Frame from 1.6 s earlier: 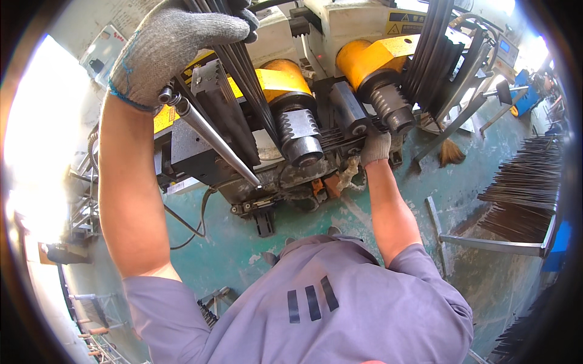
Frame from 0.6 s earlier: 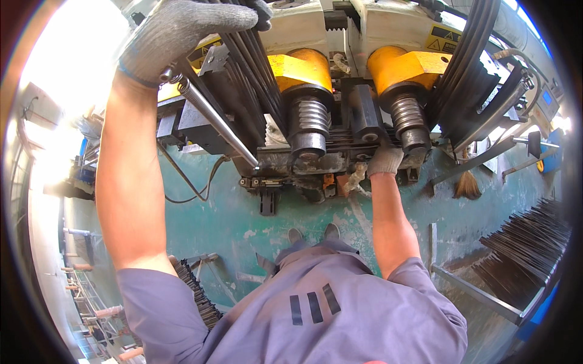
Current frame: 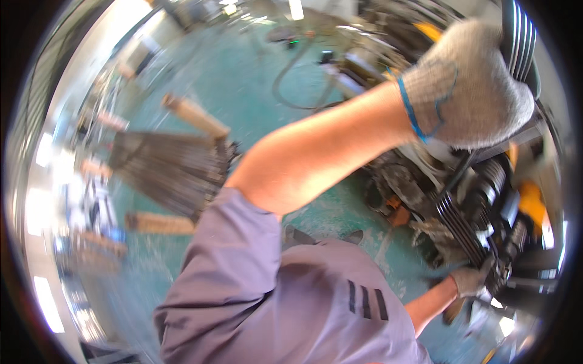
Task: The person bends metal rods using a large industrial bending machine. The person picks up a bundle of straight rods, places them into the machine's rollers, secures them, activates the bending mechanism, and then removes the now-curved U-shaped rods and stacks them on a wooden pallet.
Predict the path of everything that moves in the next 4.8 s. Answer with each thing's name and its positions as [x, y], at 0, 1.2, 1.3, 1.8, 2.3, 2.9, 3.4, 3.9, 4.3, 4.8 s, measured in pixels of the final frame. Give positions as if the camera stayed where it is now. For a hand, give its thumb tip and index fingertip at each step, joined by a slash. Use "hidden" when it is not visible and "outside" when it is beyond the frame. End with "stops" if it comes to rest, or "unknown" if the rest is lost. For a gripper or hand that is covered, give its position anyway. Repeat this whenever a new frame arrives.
bundle of U-shaped metal rods: [460, 232] [254, 205] [251, 204] [244, 198] stops
bundle of long metal rods: hidden hidden hidden hidden [189, 179] [178, 175] [166, 178] [201, 189] [245, 217] [332, 216]
left hand: [505, 81]/[509, 92] [203, 216]/[200, 215] [204, 217]/[201, 217] [213, 229]/[210, 229] [219, 226]/[217, 226] [212, 211]/[210, 211] [199, 204]/[200, 202] [190, 181]/[196, 179] [202, 188]/[205, 187] [262, 151]/[265, 146]
right hand: [483, 256]/[490, 254] [269, 185]/[274, 183] [267, 184]/[272, 183] [216, 189]/[217, 174] [214, 192]/[219, 189] [205, 187]/[211, 183] [200, 185]/[207, 183] [303, 236]/[310, 230] [350, 258]/[352, 256] [405, 269]/[409, 259]

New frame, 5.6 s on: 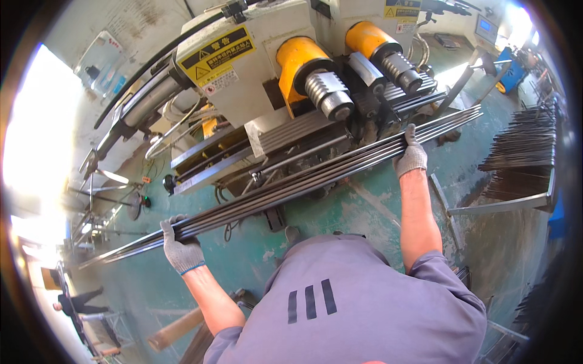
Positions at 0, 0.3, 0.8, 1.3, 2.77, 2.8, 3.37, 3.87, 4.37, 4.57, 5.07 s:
bundle of long metal rods: [296, 185] [295, 151] [305, 136] [305, 134] [295, 136] [299, 135] [282, 132] [285, 128] [350, 105] [360, 97] [360, 97]
left hand: [161, 223]/[171, 221] [172, 204]/[182, 200] [209, 163]/[215, 157] [191, 177]/[197, 169] [138, 225]/[144, 216] [135, 227]/[140, 218] [137, 223]/[140, 219] [140, 223]/[138, 218] [134, 225]/[140, 218] [133, 232]/[141, 224] [244, 213]/[247, 207]
right hand: [412, 125]/[406, 130] [355, 118]/[359, 113] [359, 119]/[357, 119] [363, 117]/[357, 119] [383, 205]/[383, 211] [383, 207]/[383, 214] [362, 209]/[360, 214] [353, 209]/[351, 215] [329, 204]/[330, 207] [334, 207]/[336, 211] [370, 189]/[374, 192]

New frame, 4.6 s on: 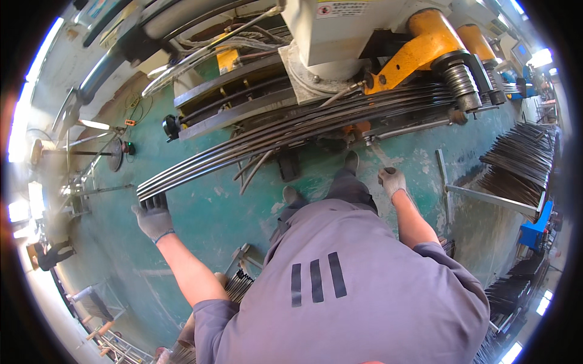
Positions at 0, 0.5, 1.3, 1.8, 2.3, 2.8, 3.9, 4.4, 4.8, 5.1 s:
bundle of long metal rods: [465, 95] [465, 95] [465, 95] [465, 95] [466, 89] [479, 95] [461, 90] [458, 87] [457, 87] [452, 91]
left hand: [135, 206]/[144, 191] [290, 170]/[291, 162] [306, 157]/[311, 146] [265, 143]/[279, 131] [289, 79]/[283, 45] unknown
right hand: [381, 172]/[381, 175] [406, 157]/[407, 159] [412, 191]/[412, 194] [444, 132]/[443, 128] [464, 103]/[459, 97] [467, 86]/[461, 79] [467, 75]/[462, 69] [463, 74]/[458, 69] [461, 75]/[458, 69] [453, 79]/[450, 75]

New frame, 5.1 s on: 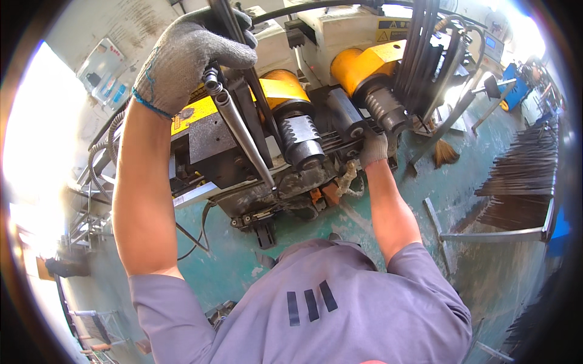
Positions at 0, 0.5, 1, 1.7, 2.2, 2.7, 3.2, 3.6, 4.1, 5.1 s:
bundle of U-shaped metal rods: hidden hidden hidden hidden [245, 334] [245, 334] [245, 334] [249, 335] [254, 350] [273, 351]
bundle of long metal rods: [339, 143] [339, 143] [335, 146] [353, 168] [292, 273] [267, 316] [268, 315] [270, 314] [270, 327] [282, 331]
left hand: [248, 55]/[254, 30] [246, 32]/[247, 11] [241, 17]/[241, 7] [200, 48]/[199, 42] [180, 337]/[175, 336] outside [263, 362]/[264, 363] [272, 349]/[279, 347] outside/[277, 363] [282, 355]/[279, 352]
right hand: [363, 125]/[360, 122] [362, 130]/[359, 127] [360, 138]/[355, 125] [389, 147]/[382, 142] [293, 227]/[294, 224] [239, 308]/[239, 305] [242, 315]/[243, 308] [228, 323]/[223, 313] [230, 329]/[230, 328] [240, 332]/[241, 332]

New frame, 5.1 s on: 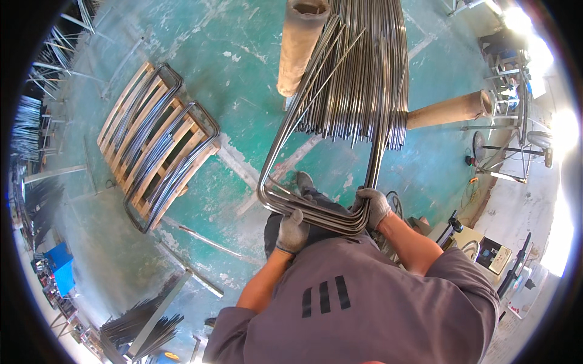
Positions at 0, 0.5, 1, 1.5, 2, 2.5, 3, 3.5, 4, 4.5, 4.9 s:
bundle of U-shaped metal rods: [314, 212] [314, 212] [277, 250] [179, 297] [99, 292] [99, 282] [86, 266] [69, 255] [61, 224] [68, 197] [80, 181]
bundle of long metal rods: [312, 220] [312, 219] [273, 258] [174, 305] [99, 294] [98, 284] [86, 269] [68, 256] [61, 226] [68, 200] [79, 183]
left hand: [300, 210]/[304, 199] [305, 208]/[306, 204] [268, 233]/[272, 232] [184, 258]/[191, 256] [104, 269]/[103, 263] [105, 265]/[106, 265] [91, 257]/[91, 258] [73, 244]/[73, 243] [61, 219]/[62, 218] [69, 192]/[70, 191] [82, 179]/[82, 175]
right hand: [360, 193]/[359, 194] [367, 137]/[367, 140] [353, 149]/[355, 154] [243, 288]/[249, 290] [99, 264]/[96, 257] [95, 244]/[96, 248] [92, 228]/[92, 231] [75, 233]/[75, 234] [80, 205]/[79, 207] [90, 177]/[89, 179] [102, 160]/[103, 160]

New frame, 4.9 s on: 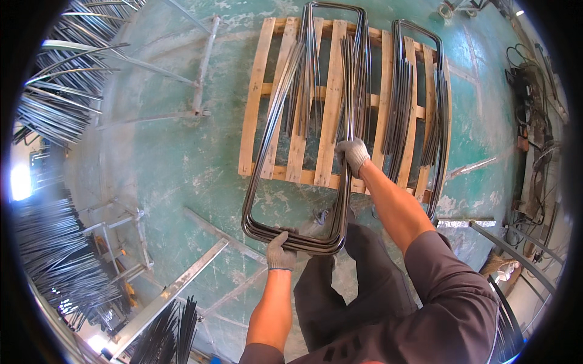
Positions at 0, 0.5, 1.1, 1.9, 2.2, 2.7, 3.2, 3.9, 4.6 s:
bundle of U-shaped metal rods: [291, 239] [296, 211] [301, 199] stops
bundle of long metal rods: [290, 246] [295, 212] [302, 204] stops
left hand: [287, 235]/[279, 229] [293, 210]/[292, 205] [297, 220]/[299, 218] [341, 276]/[335, 264] [459, 275]/[457, 264] [513, 187]/[510, 181] [527, 100]/[522, 95] [516, 37]/[511, 35] [503, 19]/[497, 19]
right hand: [338, 146]/[340, 147] [331, 143]/[334, 141] [355, 206]/[362, 200] [441, 298]/[443, 295] [494, 259]/[494, 256] [524, 221]/[521, 222] [522, 206]/[521, 203] unknown

